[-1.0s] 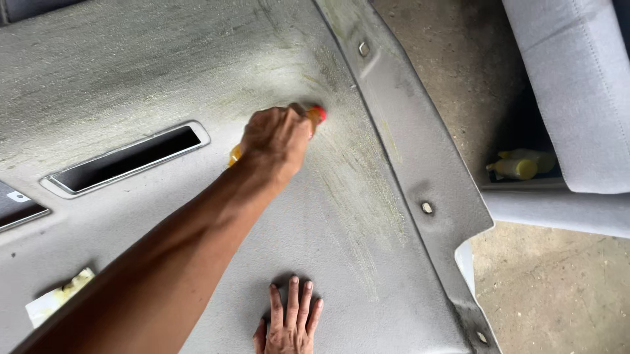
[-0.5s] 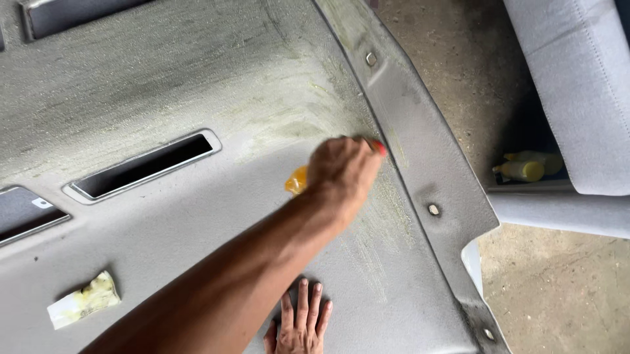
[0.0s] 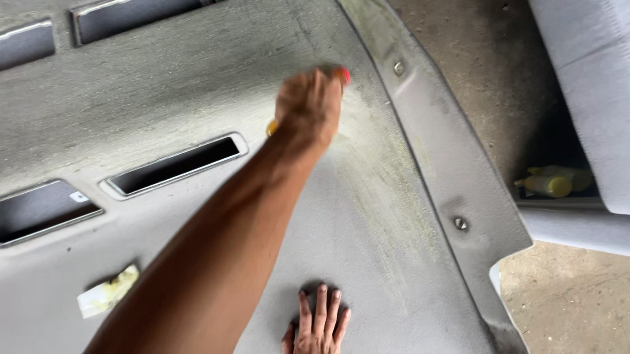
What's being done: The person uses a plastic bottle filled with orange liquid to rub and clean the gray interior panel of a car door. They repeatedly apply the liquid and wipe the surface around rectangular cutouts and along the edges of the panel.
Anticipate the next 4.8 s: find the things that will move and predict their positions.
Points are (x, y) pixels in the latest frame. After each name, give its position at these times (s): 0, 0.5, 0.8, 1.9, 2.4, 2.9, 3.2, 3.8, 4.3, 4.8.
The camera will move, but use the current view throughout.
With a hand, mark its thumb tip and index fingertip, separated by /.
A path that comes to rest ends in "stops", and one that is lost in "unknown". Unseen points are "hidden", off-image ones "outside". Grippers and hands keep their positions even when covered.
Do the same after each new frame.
plastic bottle of orange liquid with red cap: (307, 103) (325, 124) (364, 213) (322, 48) (353, 141) (367, 100) (351, 90) (313, 142) (340, 140) (382, 116)
left hand: (316, 107)/(306, 104) (342, 124)/(335, 124) (383, 208)/(369, 188) (214, 237)/(201, 206) (214, 243)/(204, 209) (222, 236)/(212, 206) (223, 251)/(212, 220) (218, 244)/(205, 214) stops
right hand: (293, 327)/(305, 291) (291, 324)/(302, 291) (291, 322)/(306, 289) (311, 89)/(330, 56) (346, 175)/(362, 148) (350, 140)/(366, 111) (338, 123)/(350, 90) (325, 174)/(311, 129) (348, 174)/(351, 146) (361, 148)/(384, 124)

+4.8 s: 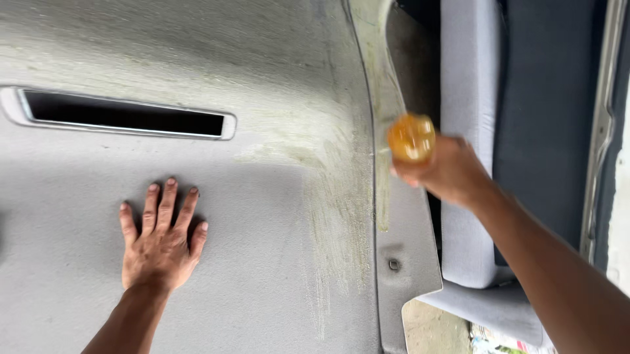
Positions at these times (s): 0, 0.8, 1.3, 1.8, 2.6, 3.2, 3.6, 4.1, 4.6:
plastic bottle of orange liquid with red cap: (411, 146) (373, 145) (387, 173) (443, 153) (482, 130) (498, 107) (474, 23) outside (481, 108)
right hand: (391, 166)/(405, 152) (372, 173)/(373, 143) (392, 199)/(391, 158) (409, 182)/(410, 163) (444, 137)/(453, 129) (463, 106)/(475, 94) (443, 25)/(451, 27) outside (448, 119)/(455, 110)

